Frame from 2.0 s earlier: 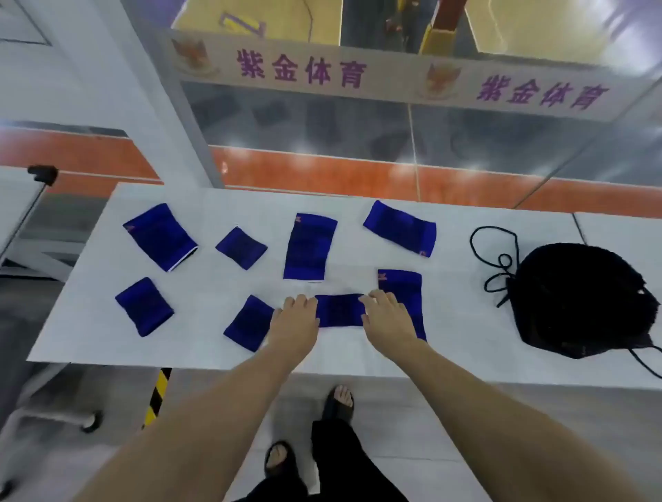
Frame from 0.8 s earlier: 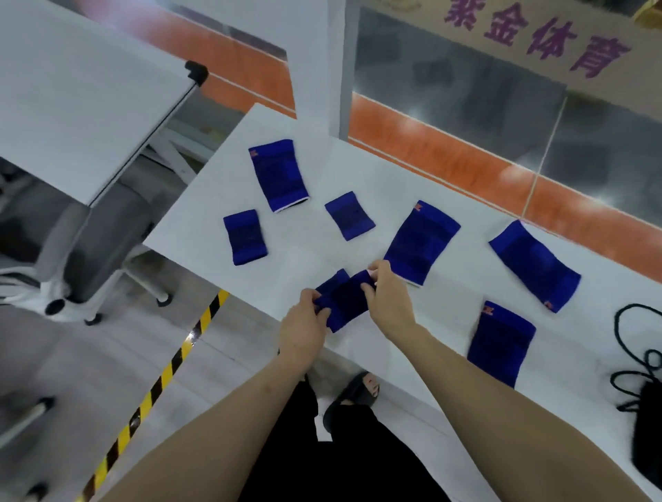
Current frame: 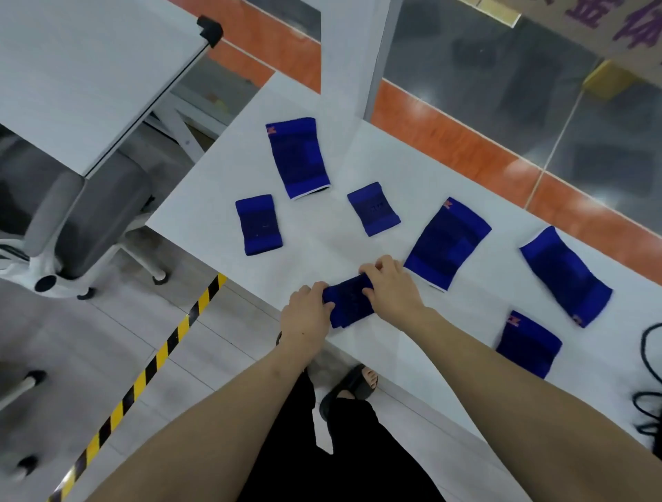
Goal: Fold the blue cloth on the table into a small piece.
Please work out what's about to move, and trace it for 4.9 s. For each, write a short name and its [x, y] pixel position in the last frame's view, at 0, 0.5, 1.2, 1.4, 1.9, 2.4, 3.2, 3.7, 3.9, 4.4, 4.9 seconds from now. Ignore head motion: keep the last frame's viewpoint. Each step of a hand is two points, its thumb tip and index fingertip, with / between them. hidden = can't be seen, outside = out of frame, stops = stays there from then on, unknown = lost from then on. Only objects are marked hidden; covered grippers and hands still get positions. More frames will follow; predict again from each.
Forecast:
small blue cloth sleeve: [349, 300] [364, 293] [367, 265] [362, 283] stops
small blue cloth sleeve: [356, 291] [363, 295] [365, 270] [361, 281] [359, 287] [361, 288] [362, 286] stops
left hand: [328, 299]/[327, 290] [343, 291]/[335, 286] [347, 270]/[353, 258] [342, 295]/[349, 278] [345, 292]/[346, 279] [337, 295]/[349, 279] [343, 304]/[356, 276] [334, 290]/[354, 270] [333, 267]/[348, 244] [343, 235]/[354, 214] [338, 224]/[347, 212]
right hand: [365, 287]/[363, 271] [382, 297]/[382, 284] [384, 270]/[382, 258] [383, 300]/[378, 283] [371, 289]/[376, 283] [375, 282]/[379, 271] [375, 293]/[379, 271] [377, 282]/[382, 267] [386, 260]/[390, 248] [390, 210]/[395, 206] [386, 208]/[386, 208]

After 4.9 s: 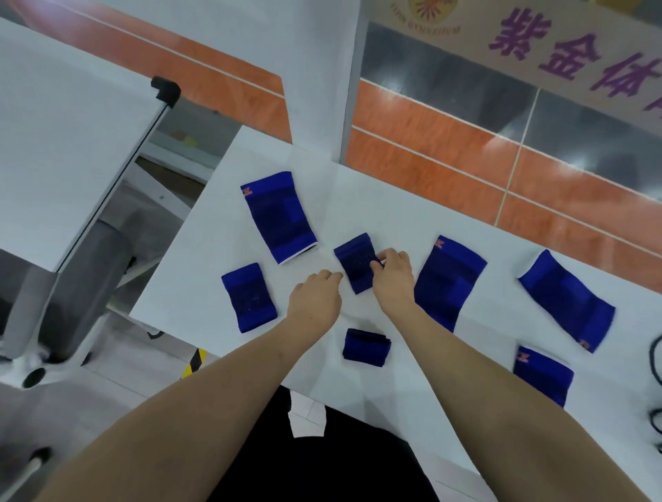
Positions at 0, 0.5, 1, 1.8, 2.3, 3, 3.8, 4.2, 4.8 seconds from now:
small blue cloth sleeve: [358, 262] [282, 286] [240, 301] [250, 300] [251, 291] [271, 304] [273, 300] stops
small blue cloth sleeve: [249, 297] [249, 297] [251, 298] [255, 298] [256, 289] [274, 303] [276, 299] stops
left hand: [331, 288]/[339, 271] [262, 293]/[266, 288] [220, 308]/[223, 300] [229, 299]/[225, 293] [228, 298]/[234, 287] [252, 314]/[253, 299] [241, 326]/[257, 300] [237, 330]/[260, 296] [248, 320]/[263, 302]
right hand: [378, 262]/[379, 260] [303, 287]/[302, 282] [259, 298]/[260, 295] [266, 302]/[270, 297] [267, 282]/[271, 269] [286, 315]/[290, 297] [288, 300]/[297, 288] [287, 307]/[290, 284] [285, 300]/[287, 281]

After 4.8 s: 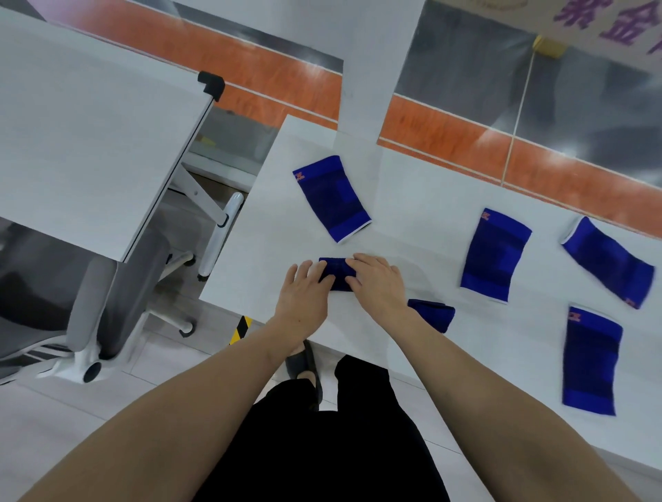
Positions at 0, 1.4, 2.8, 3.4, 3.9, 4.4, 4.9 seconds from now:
large blue sleeve with logo: [332, 199] [377, 206] [505, 250] [500, 250] [507, 248] [541, 222] [504, 247]
large blue sleeve with logo: [495, 255] [495, 255] hidden hidden [508, 250] [544, 224] [505, 247]
left hand: [320, 294]/[330, 277] [352, 213]/[359, 221] [478, 259]/[483, 237] [479, 256]/[480, 234] [504, 225]/[499, 221] [525, 202]/[528, 202] [475, 253]/[471, 253]
right hand: [352, 274]/[350, 257] [402, 212]/[396, 199] [526, 256]/[531, 231] [517, 253]/[516, 234] [524, 251]/[528, 233] [572, 217]/[562, 208] [522, 267]/[523, 267]

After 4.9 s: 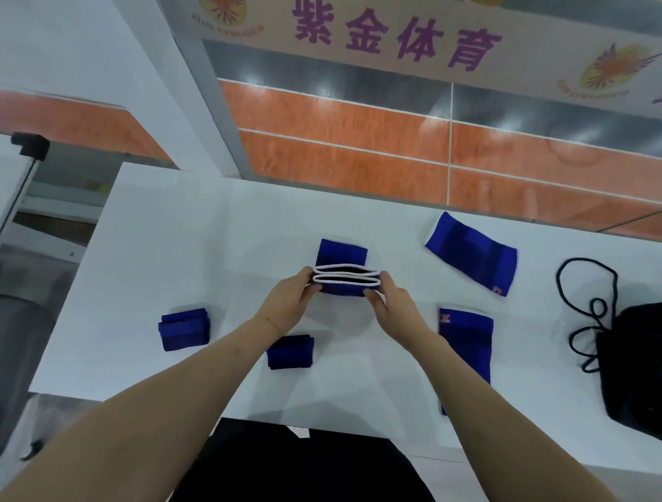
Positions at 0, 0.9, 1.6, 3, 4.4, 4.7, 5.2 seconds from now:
large blue sleeve with logo: [469, 345] [469, 345] [469, 345] [447, 362] [492, 364] [486, 337] [474, 319]
left hand: [317, 283]/[315, 283] [320, 267]/[322, 251] [337, 273]/[336, 245] [416, 322]/[423, 305] [539, 404]/[511, 355] [500, 376]/[503, 355] [483, 327]/[494, 323]
right hand: [367, 288]/[370, 287] [367, 262]/[373, 268] [358, 276]/[365, 251] [469, 342]/[464, 325] [552, 356]/[546, 346] [562, 346]/[546, 336] [533, 312]/[528, 310]

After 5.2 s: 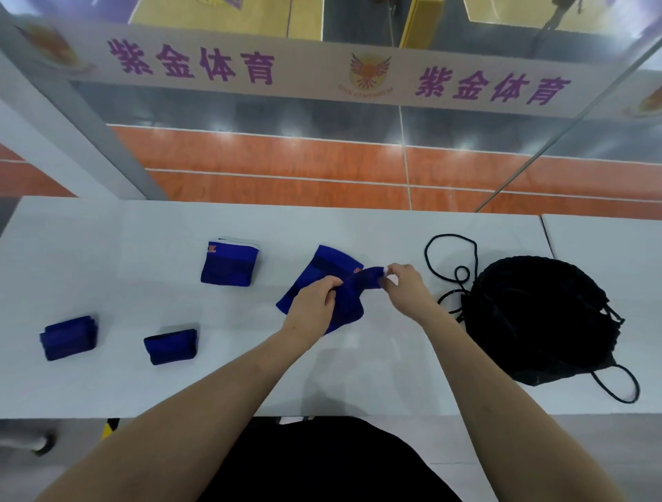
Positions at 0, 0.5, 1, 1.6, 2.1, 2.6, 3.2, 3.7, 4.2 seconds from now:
large blue sleeve with logo: [317, 272] [317, 272] hidden hidden [319, 292] [323, 280] [325, 298] stops
large blue sleeve with logo: [351, 294] [329, 285] [316, 286] [319, 290] [320, 291] [323, 279] [326, 298] stops
left hand: [329, 289]/[341, 285] [306, 314]/[300, 298] [286, 301]/[279, 296] [288, 309]/[279, 302] [299, 281]/[285, 262] [304, 257]/[313, 255] [305, 311]/[308, 309] [304, 294]/[298, 292] [318, 305]/[311, 280]
right hand: [381, 274]/[382, 275] [351, 247]/[352, 251] [350, 252]/[347, 251] [349, 268]/[355, 260] [337, 270]/[341, 258] [343, 262]/[348, 251] [349, 306]/[345, 301] [342, 287]/[345, 288] [339, 300]/[341, 274]

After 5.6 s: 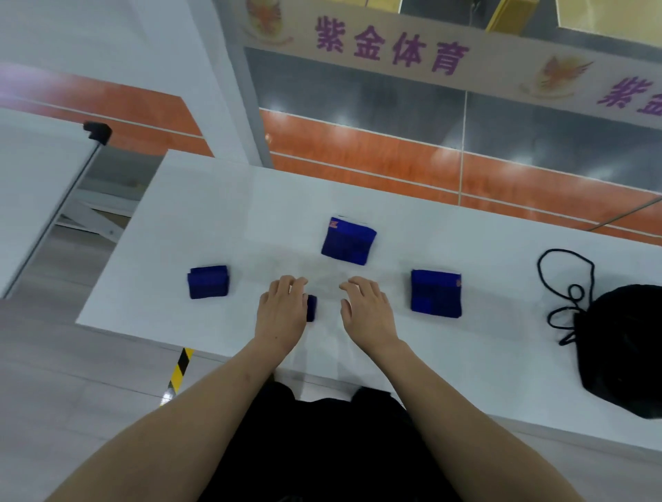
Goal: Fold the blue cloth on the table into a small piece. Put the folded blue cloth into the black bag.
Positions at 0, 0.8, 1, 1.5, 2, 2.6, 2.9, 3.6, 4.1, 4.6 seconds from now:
small blue cloth sleeve: [310, 308] [281, 307] [282, 307] [283, 311] [302, 310] [524, 446] outside outside outside outside
small blue cloth sleeve: [310, 308] [281, 307] [282, 307] [283, 311] [302, 310] [524, 446] outside outside outside outside
small blue cloth sleeve: [208, 282] [215, 280] [219, 282] [228, 292] [264, 294] [470, 390] [587, 443] outside outside [651, 346]
small blue cloth sleeve: [208, 282] [215, 280] [219, 282] [228, 292] [264, 294] [470, 390] [587, 443] outside outside [651, 346]
left hand: [300, 295]/[301, 284] [207, 291]/[206, 264] [209, 294]/[205, 266] [219, 304]/[215, 279] [256, 293]/[256, 278] [464, 387]/[466, 356] [582, 441]/[587, 410] outside outside [655, 354]/[646, 340]
right hand: [347, 304]/[344, 289] [291, 318]/[292, 292] [292, 318]/[293, 293] [290, 318]/[298, 300] [310, 312]/[322, 298] [539, 452]/[544, 427] outside outside outside outside

